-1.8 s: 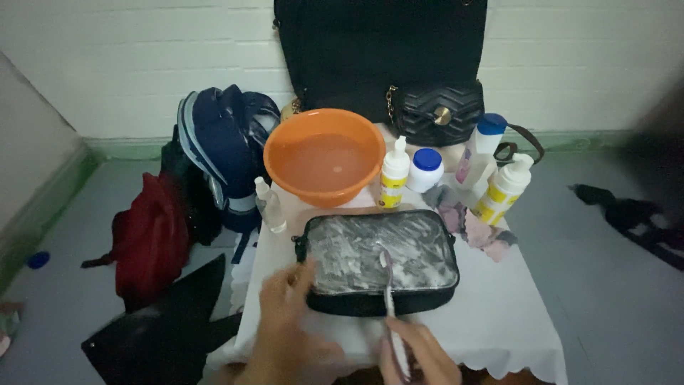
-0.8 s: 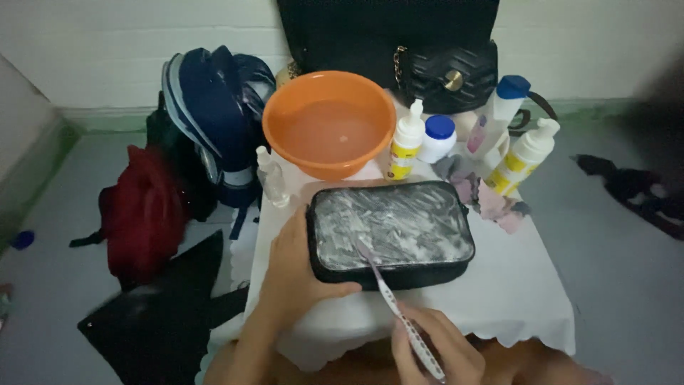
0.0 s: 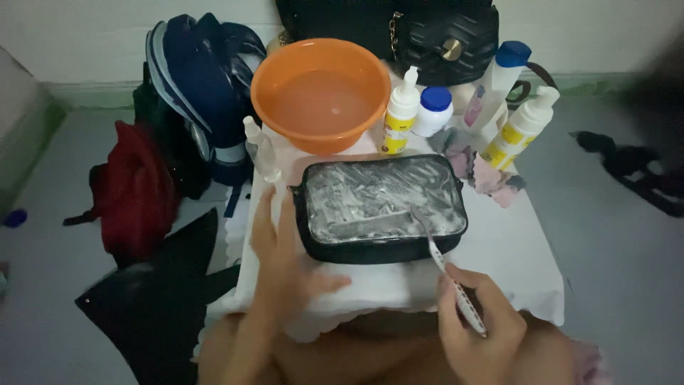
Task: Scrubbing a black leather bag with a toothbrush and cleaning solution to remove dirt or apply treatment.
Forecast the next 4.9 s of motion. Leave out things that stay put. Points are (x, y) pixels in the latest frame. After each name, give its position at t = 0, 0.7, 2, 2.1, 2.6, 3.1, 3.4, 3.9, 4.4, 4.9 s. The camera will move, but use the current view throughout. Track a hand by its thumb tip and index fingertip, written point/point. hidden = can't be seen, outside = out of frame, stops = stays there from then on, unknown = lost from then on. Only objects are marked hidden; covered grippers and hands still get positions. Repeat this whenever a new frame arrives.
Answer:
white and purple toothbrush: (445, 269) (442, 275) (420, 284) (393, 289) (477, 268) (383, 277) (464, 265) (372, 269) (454, 251) (378, 258)
left hand: (357, 276)/(290, 194) outside (301, 365)/(296, 354) (279, 327)/(271, 316) (266, 183)/(275, 186) (281, 182)/(287, 178) (287, 185)/(299, 182) (290, 186)/(302, 179) (292, 186)/(301, 184) (290, 185)/(302, 192)
right hand: (447, 282)/(445, 279) (445, 287)/(442, 283) (424, 297)/(420, 292) (393, 306)/(389, 296) (478, 284)/(478, 281) (385, 291)/(382, 286) (465, 285)/(464, 277) (373, 283)/(369, 280) (458, 262)/(454, 261) (379, 273)/(374, 268)

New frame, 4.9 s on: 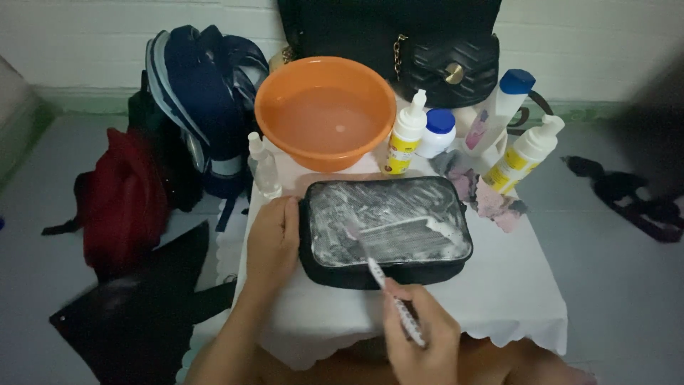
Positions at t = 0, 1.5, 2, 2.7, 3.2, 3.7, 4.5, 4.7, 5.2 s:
white and purple toothbrush: (384, 282) (383, 278) (442, 260) (420, 257) (370, 281) (431, 266) (445, 275) (423, 282) (433, 282)
right hand: (385, 299)/(380, 293) (386, 297)/(381, 292) (447, 272)/(443, 270) (424, 274)/(420, 270) (373, 300)/(364, 285) (435, 278)/(429, 273) (452, 289)/(444, 285) (428, 300)/(419, 297) (442, 305)/(436, 293)

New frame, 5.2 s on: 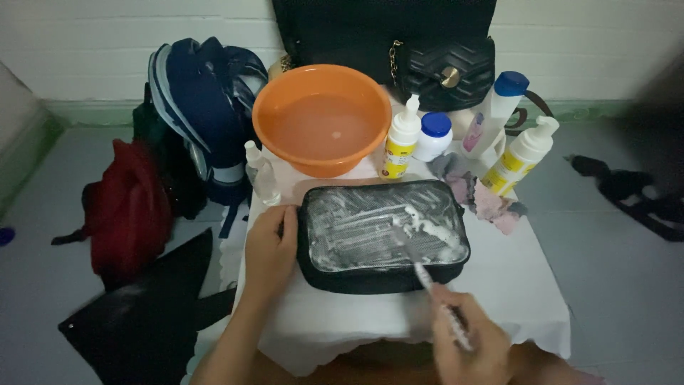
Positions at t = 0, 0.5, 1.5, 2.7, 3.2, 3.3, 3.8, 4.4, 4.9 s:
white and purple toothbrush: (430, 286) (374, 299) (384, 298) (454, 272) (386, 304) (377, 308) (449, 280) (434, 279) (383, 293)
right hand: (439, 309)/(432, 297) (373, 318)/(368, 321) (386, 318)/(378, 309) (463, 291)/(456, 285) (390, 323)/(381, 316) (380, 324)/(370, 314) (454, 294)/(447, 286) (444, 299)/(437, 292) (384, 309)/(380, 306)

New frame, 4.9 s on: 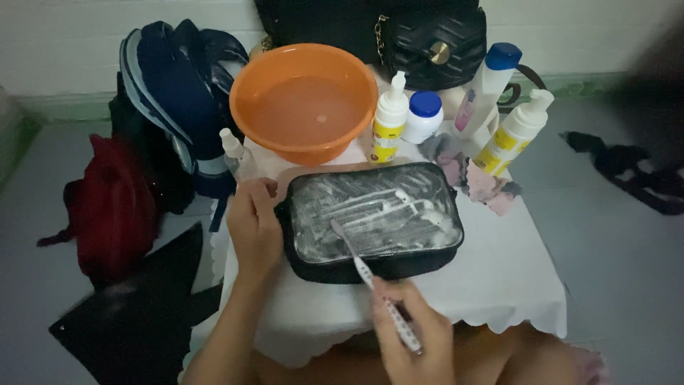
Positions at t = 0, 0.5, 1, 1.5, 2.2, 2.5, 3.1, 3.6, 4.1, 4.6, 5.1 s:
white and purple toothbrush: (372, 284) (428, 266) (360, 283) (435, 257) (426, 257) (391, 274) (427, 251) (369, 281) (451, 258) (408, 264) (467, 264)
left hand: (260, 184)/(278, 186) (271, 184)/(292, 198) (282, 186)/(293, 205) (280, 187)/(290, 212) (278, 189)/(292, 205) (278, 188)/(293, 206) (280, 189)/(294, 203) (279, 191)/(290, 212) (279, 188)/(293, 207) (280, 188)/(294, 204) (279, 189)/(292, 209)
right hand: (373, 301)/(370, 297) (436, 281)/(428, 278) (364, 305)/(357, 303) (435, 272)/(434, 271) (431, 273)/(426, 269) (394, 289)/(390, 291) (432, 266)/(427, 266) (371, 300)/(362, 298) (458, 274)/(449, 269) (413, 281)/(403, 276) (470, 277)/(465, 271)

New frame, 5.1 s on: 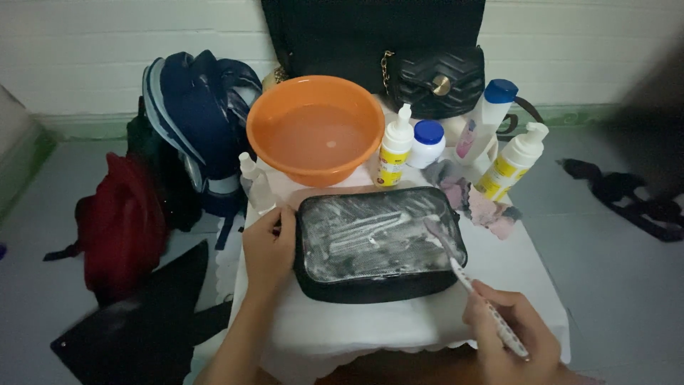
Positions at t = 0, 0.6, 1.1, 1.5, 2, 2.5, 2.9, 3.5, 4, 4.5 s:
white and purple toothbrush: (470, 286) (477, 279) (486, 287) (479, 293) (495, 295) (503, 308) (499, 293) (511, 295) (523, 309) (515, 317)
right hand: (473, 298)/(468, 292) (482, 292)/(477, 286) (488, 296)/(481, 291) (487, 315)/(474, 310) (500, 311)/(493, 308) (520, 349)/(508, 310) (502, 301)/(494, 303) (517, 307)/(506, 313) (526, 319)/(516, 325) (526, 351)/(514, 325)

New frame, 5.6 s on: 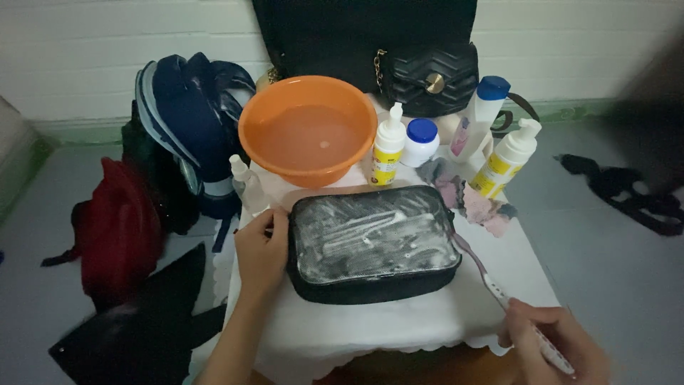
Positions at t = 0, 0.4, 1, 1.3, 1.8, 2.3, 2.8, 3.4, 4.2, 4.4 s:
white and purple toothbrush: (506, 302) (521, 303) (504, 315) (510, 314) (493, 318) (473, 310) (464, 301) (454, 285) (465, 247) (469, 221)
left hand: (283, 209)/(298, 224) (283, 209)/(291, 236) (284, 208)/(297, 224) (284, 210)/(298, 225) (283, 210)/(297, 224) (282, 211)/(296, 226) stops
right hand: (513, 311)/(503, 325) (528, 305)/(513, 323) (515, 321)/(507, 331) (516, 339)/(506, 329) (507, 368)/(495, 333) (503, 315)/(482, 311) (469, 318)/(460, 318) (469, 298)/(460, 298) (480, 244)/(471, 252) (487, 216)/(475, 227)

